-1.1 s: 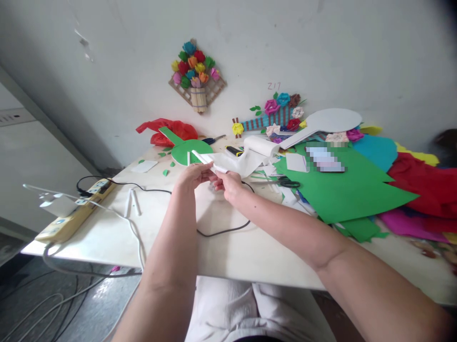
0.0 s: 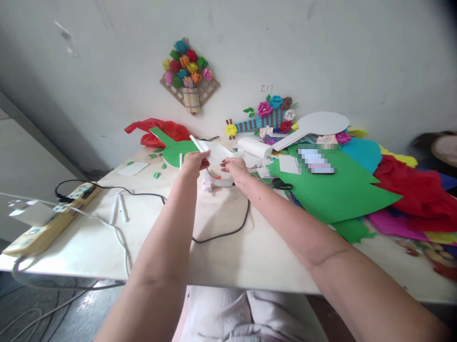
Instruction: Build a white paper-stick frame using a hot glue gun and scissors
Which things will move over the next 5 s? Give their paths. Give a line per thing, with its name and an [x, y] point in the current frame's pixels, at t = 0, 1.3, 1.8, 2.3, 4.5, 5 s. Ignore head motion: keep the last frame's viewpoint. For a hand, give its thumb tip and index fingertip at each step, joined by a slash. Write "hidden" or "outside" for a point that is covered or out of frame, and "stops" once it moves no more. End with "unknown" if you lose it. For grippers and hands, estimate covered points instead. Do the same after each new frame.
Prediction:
white paper stick: [201, 150] [212, 134] [211, 144] [214, 165] [206, 165] [202, 164]
white tissue paper sheet: [219, 160] [227, 151] [229, 157] [235, 166] [230, 166] [228, 165]
left hand: [213, 151]/[208, 154] [222, 135]/[219, 138] [220, 146]/[217, 148] [224, 169]/[222, 170] [212, 168]/[211, 173] [202, 161]/[207, 168]

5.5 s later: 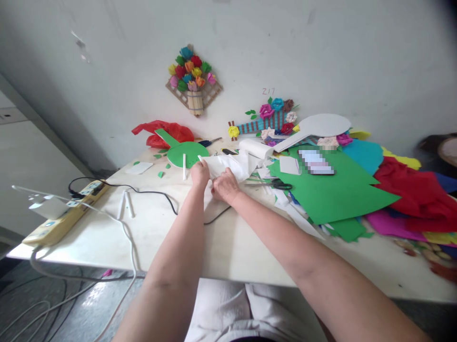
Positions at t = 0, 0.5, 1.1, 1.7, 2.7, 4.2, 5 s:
white paper stick: [204, 163] [205, 162] [205, 164] [205, 163] [209, 163] [212, 158] [215, 156]
left hand: [203, 160]/[209, 167] [209, 156]/[210, 164] [211, 167]/[210, 169] [210, 164]/[209, 166] [213, 166]/[213, 170] [218, 163]/[214, 169] [222, 164]/[219, 167]
right hand: [212, 188]/[215, 185] [213, 185]/[216, 184] [222, 167]/[225, 174] [215, 175]/[221, 187] unknown

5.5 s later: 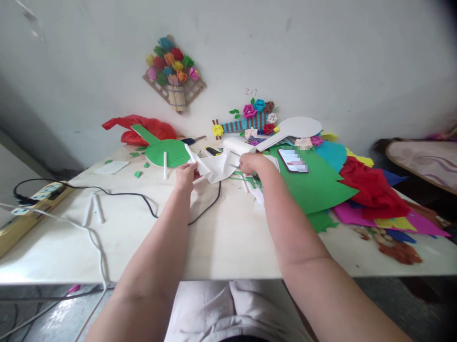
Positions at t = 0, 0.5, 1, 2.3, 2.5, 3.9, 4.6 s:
white tissue paper sheet: [217, 167] [213, 167] [211, 169] [208, 168] [208, 171] [215, 162] [218, 163]
black-handled scissors: [241, 172] [226, 160] [221, 155] [215, 144] [208, 147] [216, 175] [214, 174]
left hand: [199, 163]/[196, 166] [199, 165]/[197, 167] [196, 164]/[194, 166] [191, 166]/[190, 166] [191, 165]/[190, 165] [189, 161]/[189, 161] [193, 163]/[192, 160]
right hand: [248, 175]/[243, 174] [224, 157]/[221, 155] [219, 158]/[216, 158] [214, 146]/[213, 149] [203, 155]/[200, 158] [214, 177]/[219, 182] [210, 174]/[214, 180]

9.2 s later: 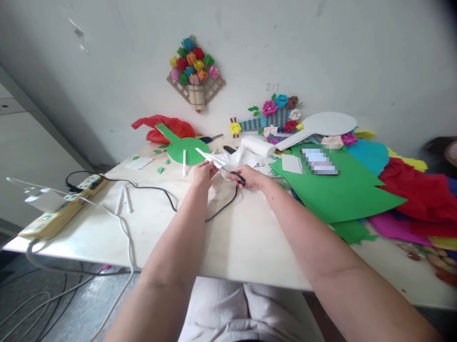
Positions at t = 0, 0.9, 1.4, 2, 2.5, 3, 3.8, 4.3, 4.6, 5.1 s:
right hand: [224, 177]/[231, 181] [224, 174]/[230, 179] [224, 175]/[230, 179] [223, 172]/[230, 178] [223, 174]/[230, 179] [223, 169]/[228, 177] [220, 168]/[225, 177] [219, 172]/[228, 178] [221, 176]/[228, 179] [222, 171]/[229, 177]

